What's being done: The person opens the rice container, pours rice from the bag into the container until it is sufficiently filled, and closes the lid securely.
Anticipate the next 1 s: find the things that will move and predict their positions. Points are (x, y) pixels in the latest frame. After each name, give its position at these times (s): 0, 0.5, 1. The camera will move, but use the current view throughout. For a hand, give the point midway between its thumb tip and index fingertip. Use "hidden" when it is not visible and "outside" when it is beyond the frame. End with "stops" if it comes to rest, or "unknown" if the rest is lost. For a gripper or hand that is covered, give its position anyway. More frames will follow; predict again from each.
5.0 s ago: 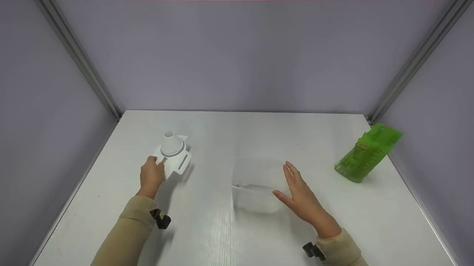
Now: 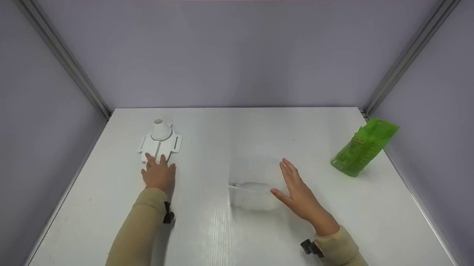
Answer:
left hand: (166, 159) (167, 159) (179, 160)

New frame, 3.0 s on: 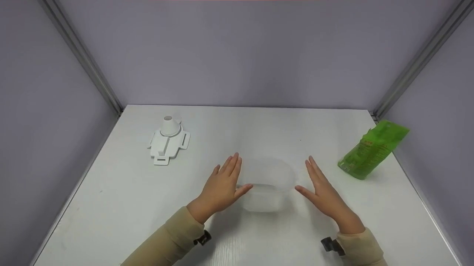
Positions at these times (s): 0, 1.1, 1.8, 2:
right hand: (300, 173) (352, 165) (378, 167) (375, 166)

